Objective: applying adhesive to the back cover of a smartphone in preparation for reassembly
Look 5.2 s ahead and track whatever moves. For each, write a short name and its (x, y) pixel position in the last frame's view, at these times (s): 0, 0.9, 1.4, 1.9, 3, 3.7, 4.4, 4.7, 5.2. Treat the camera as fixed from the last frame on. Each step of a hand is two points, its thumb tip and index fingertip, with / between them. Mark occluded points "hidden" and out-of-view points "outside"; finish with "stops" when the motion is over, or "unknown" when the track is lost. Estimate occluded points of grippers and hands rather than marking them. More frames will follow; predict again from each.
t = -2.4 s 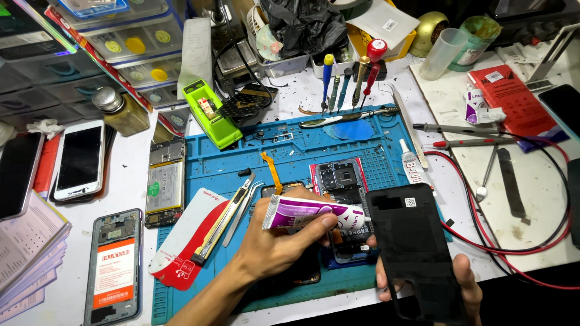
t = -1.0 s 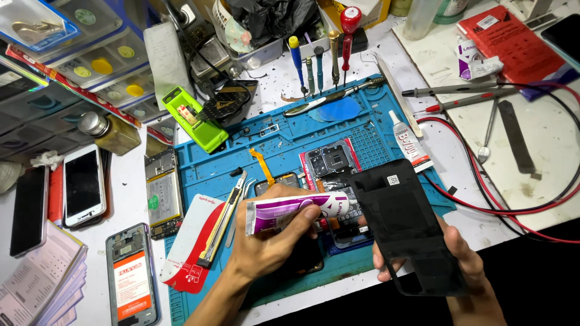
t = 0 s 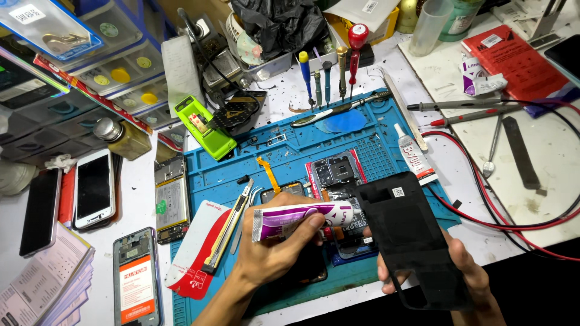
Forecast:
left hand: (320, 218)/(323, 206) (320, 217)/(325, 204) (320, 217)/(322, 201) (319, 216)/(321, 201) (312, 213)/(313, 200) stops
right hand: (457, 239)/(376, 227) (458, 240)/(378, 224) (459, 240)/(373, 233) (460, 239)/(376, 230) (460, 239)/(373, 233) (460, 238)/(372, 234) stops

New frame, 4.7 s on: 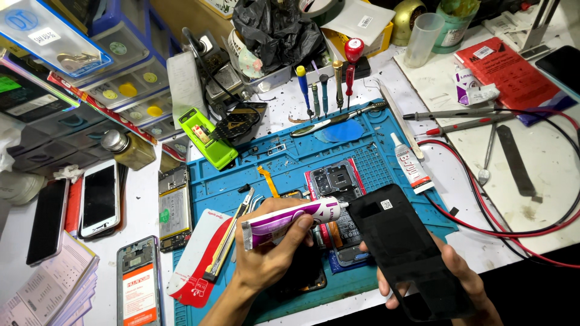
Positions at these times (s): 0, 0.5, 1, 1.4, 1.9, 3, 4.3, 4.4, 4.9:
purple and white glue tube: (292, 220) (291, 221) (295, 223) (295, 224) (296, 225) (297, 227) stops
black phone back cover: (406, 252) (405, 253) (406, 254) (406, 256) (407, 257) (405, 260) stops
left hand: (309, 221)/(309, 206) (309, 221)/(309, 206) (312, 224)/(311, 207) (311, 224)/(312, 207) (314, 225)/(314, 209) (314, 227)/(315, 209) (315, 229)/(316, 211) stops
right hand: (449, 244)/(367, 245) (448, 245)/(367, 244) (447, 248)/(368, 245) (445, 252)/(372, 235) (446, 250)/(373, 238) (441, 251)/(365, 252) (438, 252)/(362, 253) stops

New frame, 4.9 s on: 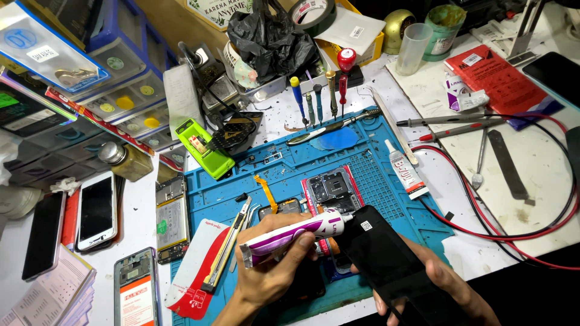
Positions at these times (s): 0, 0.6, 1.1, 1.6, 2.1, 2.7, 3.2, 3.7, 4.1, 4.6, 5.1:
purple and white glue tube: (294, 236) (294, 237) (293, 238) (295, 239) (295, 239) (295, 240) (295, 240) (294, 242) (295, 242) (288, 240) (243, 202)
black phone back cover: (396, 269) (395, 272) (394, 272) (392, 273) (392, 274) (391, 275) (390, 276) (389, 278) (389, 278) (388, 279) (404, 260)
left hand: (311, 238)/(311, 221) (311, 239)/(309, 220) (312, 240)/(310, 221) (313, 242)/(311, 220) (312, 241)/(310, 220) (313, 243)/(311, 222) (312, 242)/(309, 223) (312, 245)/(308, 223) (311, 245)/(307, 224) (305, 242)/(304, 224) (242, 200)/(257, 205)
right hand: (431, 260)/(357, 256) (431, 265)/(358, 250) (431, 266)/(359, 247) (428, 266)/(359, 243) (425, 268)/(354, 265) (425, 270)/(353, 267) (424, 272)/(359, 248) (423, 275)/(356, 256) (421, 276)/(356, 269) (419, 272)/(356, 253) (435, 235)/(360, 253)

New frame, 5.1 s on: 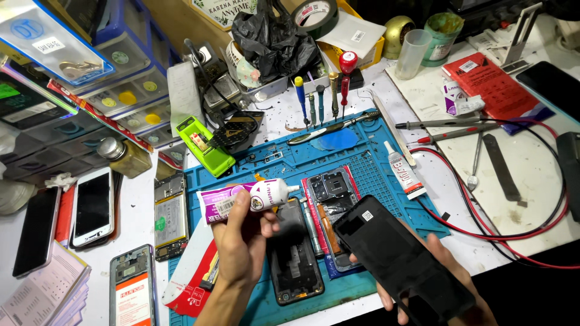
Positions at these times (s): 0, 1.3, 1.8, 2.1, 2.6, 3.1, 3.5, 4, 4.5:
purple and white glue tube: (245, 199) (264, 213) (265, 216) (291, 224) (314, 242) (314, 245) stops
black phone back cover: (402, 258) (391, 225) (397, 221) (407, 210) (402, 206) (397, 207) stops
left hand: (245, 197)/(258, 202) (268, 210)/(274, 208) (269, 213)/(279, 210) (301, 222)/(307, 218) (329, 243)/(329, 240) (331, 245)/(331, 246) stops
right hand: (433, 233)/(359, 251) (403, 262)/(391, 238) (409, 234)/(394, 211) (420, 221)/(401, 198) (446, 200)/(376, 189) (444, 202)/(373, 190) (445, 205)/(375, 191) (442, 203)/(373, 191) (437, 202)/(374, 191)

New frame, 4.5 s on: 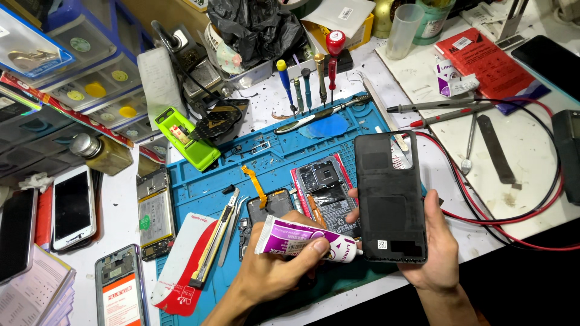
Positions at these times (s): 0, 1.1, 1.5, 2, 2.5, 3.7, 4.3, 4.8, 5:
right hand: (433, 189)/(366, 179) (426, 190)/(366, 180) (425, 189)/(365, 180) (424, 191)/(364, 182) (422, 191)/(364, 182) stops

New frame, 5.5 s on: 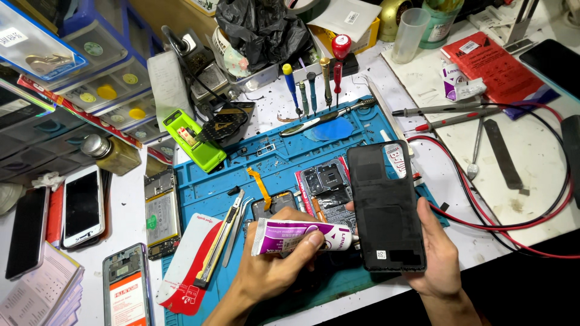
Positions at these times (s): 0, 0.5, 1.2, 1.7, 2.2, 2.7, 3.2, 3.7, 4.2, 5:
purple and white glue tube: (303, 237) (301, 235) (299, 235) (300, 236) (299, 234) (297, 232) (296, 232) (294, 232) stops
left hand: (318, 234)/(321, 230) (317, 232)/(317, 231) (316, 232)/(317, 230) (316, 233)/(316, 231) (317, 232)/(316, 229) (314, 230)/(314, 225) (313, 229)/(313, 226) (312, 229)/(312, 226) (310, 229)/(312, 226) (308, 227)/(309, 221)
right hand: (421, 197)/(366, 186) (421, 198)/(365, 188) (420, 199)/(367, 191) (421, 199)/(364, 192) (420, 201)/(364, 193) (418, 201)/(366, 193) (418, 201)/(365, 194) (418, 204)/(362, 197) stops

